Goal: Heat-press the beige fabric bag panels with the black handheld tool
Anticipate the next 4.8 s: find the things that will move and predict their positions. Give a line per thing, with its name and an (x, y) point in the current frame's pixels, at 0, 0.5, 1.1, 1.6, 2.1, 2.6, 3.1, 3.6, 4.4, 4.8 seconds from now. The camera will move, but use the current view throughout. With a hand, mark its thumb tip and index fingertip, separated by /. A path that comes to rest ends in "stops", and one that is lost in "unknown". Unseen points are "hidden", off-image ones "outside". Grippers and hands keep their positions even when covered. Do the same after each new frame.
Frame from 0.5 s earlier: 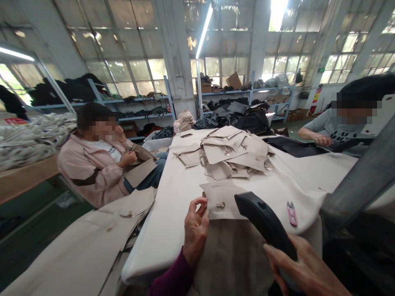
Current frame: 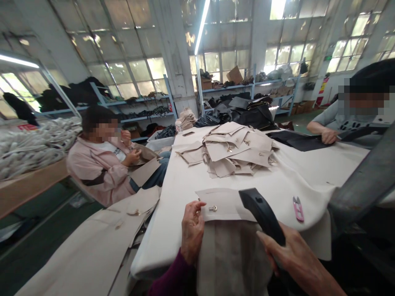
black handheld tool with hose: (262, 214) (255, 222) (245, 229) (229, 221) (233, 223) (233, 224) (290, 228) (300, 242) (273, 200) (266, 189)
beige fabric bag panel: (228, 232) (230, 238) (228, 238) (219, 237) (220, 238) (221, 239) (231, 236) (245, 239) (248, 235) (247, 235)
left hand: (204, 213)/(206, 205) (210, 217)/(221, 221) (202, 220)/(210, 217) (205, 230)/(212, 224) (204, 230)/(210, 224) (205, 230)/(211, 224) (203, 229)/(211, 227) (238, 225)/(244, 223) (239, 229)/(244, 226) (239, 228)/(243, 226)
right hand: (256, 233)/(262, 244) (254, 243)/(264, 257) (245, 253)/(250, 257) (230, 238)/(234, 241) (236, 244)/(241, 250) (237, 242)/(240, 245) (294, 252)/(318, 280) (304, 268)/(316, 279) (274, 215)/(285, 228) (264, 199)/(272, 207)

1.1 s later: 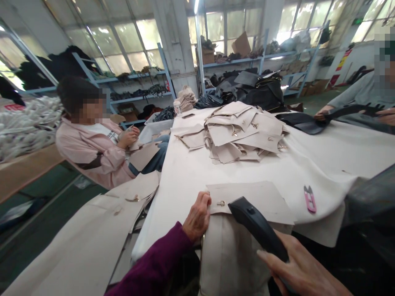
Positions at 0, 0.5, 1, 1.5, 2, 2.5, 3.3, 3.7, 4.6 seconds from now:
black handheld tool with hose: (255, 224) (236, 213) (241, 215) (240, 217) (312, 226) (323, 242) (289, 192) (279, 179) (321, 236)
beige fabric bag panel: (233, 229) (224, 228) (225, 229) (226, 231) (237, 227) (252, 229) (255, 225) (254, 225) (254, 232)
left hand: (205, 210)/(214, 207) (208, 220)/(216, 214) (208, 221)/(214, 214) (209, 221)/(214, 214) (206, 220)/(215, 216) (245, 215)/(251, 213) (245, 219)/(250, 216) (244, 218)/(249, 216) (260, 197)/(253, 202)
right hand: (256, 251)/(261, 255) (238, 233)/(241, 235) (244, 240)/(250, 245) (245, 238)/(249, 240) (317, 255)/(347, 289) (328, 273)/(343, 286) (290, 209)/(303, 225) (276, 189)/(285, 199) (323, 264)/(333, 275)

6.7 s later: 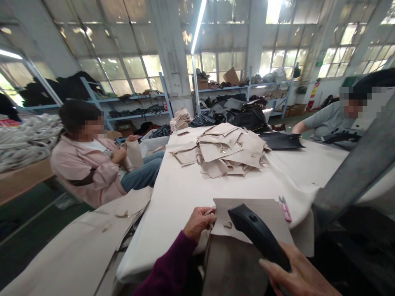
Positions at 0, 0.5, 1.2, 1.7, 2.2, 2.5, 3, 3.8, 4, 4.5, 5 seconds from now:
black handheld tool with hose: (256, 230) (246, 219) (256, 219) (269, 235) (281, 250) (247, 237) (233, 206) (244, 200) (238, 198) (204, 187) (178, 174)
beige fabric bag panel: (233, 243) (238, 251) (244, 257) (209, 171) (190, 206) (189, 202) (186, 204) (185, 205) (192, 210) (191, 213) (181, 211)
left hand: (219, 219)/(219, 220) (235, 232)/(235, 225) (232, 229)/(240, 232) (192, 164)/(209, 142) (219, 229)/(219, 221) (218, 236)/(218, 226) (217, 234)/(217, 228) (199, 238)/(201, 245) (190, 204)/(188, 199) (178, 184)/(183, 184) (174, 187)/(179, 183)
right hand: (258, 262)/(265, 271) (247, 239)/(256, 254) (256, 249)/(264, 261) unknown

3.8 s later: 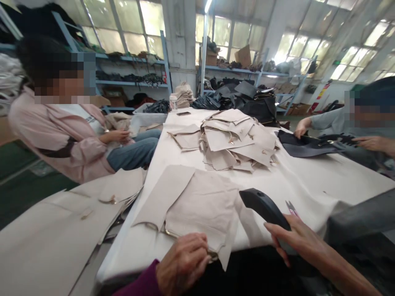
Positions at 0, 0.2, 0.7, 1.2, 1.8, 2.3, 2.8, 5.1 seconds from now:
black handheld tool with hose: (265, 208) (260, 205) (218, 187) (184, 163) (184, 195) (197, 181) (192, 226) hidden
beige fabric bag panel: (191, 206) (199, 211) (196, 211) (187, 208) (190, 218) (192, 213) (199, 197) (125, 144)
left hand: (208, 249)/(209, 256) (197, 203)/(194, 195) (180, 174)/(186, 175) (176, 177)/(182, 173) (176, 174)/(182, 171) (178, 179)/(180, 181) (163, 211)/(159, 219) (210, 147)/(210, 143)
right hand: (262, 223)/(276, 243) (258, 226)/(274, 242) (218, 198)/(228, 212) (184, 169)/(190, 173) (186, 213)/(193, 219) (195, 195)/(203, 205) (196, 251)/(203, 261) unknown

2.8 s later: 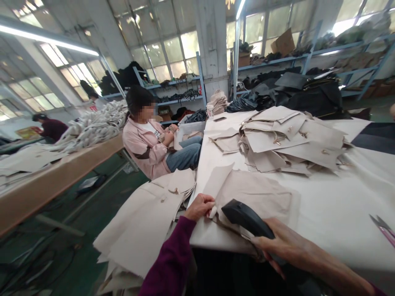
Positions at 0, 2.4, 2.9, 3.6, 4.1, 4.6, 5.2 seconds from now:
black handheld tool with hose: (247, 218) hidden hidden (326, 221) (336, 211) (336, 205) (303, 205)
beige fabric bag panel: (247, 196) (184, 149) stops
beige fabric bag panel: (264, 140) (265, 141) (260, 169) (242, 189) (244, 196) (248, 197) (251, 199)
left hand: (217, 203)/(214, 210) (253, 148)/(252, 144) (253, 191)/(254, 194) (261, 188)/(264, 188) (256, 190)/(260, 190) (270, 205)/(270, 207) (277, 213)/(277, 218)

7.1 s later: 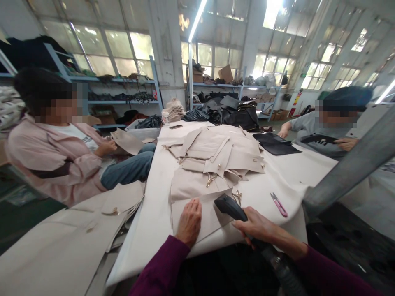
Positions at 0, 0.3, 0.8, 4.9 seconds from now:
black handheld tool with hose: (231, 208) (239, 197) hidden (212, 213)
beige fabric bag panel: (201, 204) (202, 203) (201, 203) (216, 191)
left hand: (197, 212)/(202, 203) (198, 213)/(203, 204) (219, 228)/(216, 214) (172, 195)/(177, 196)
right hand: (236, 224)/(242, 229) (240, 209)/(248, 217) unknown

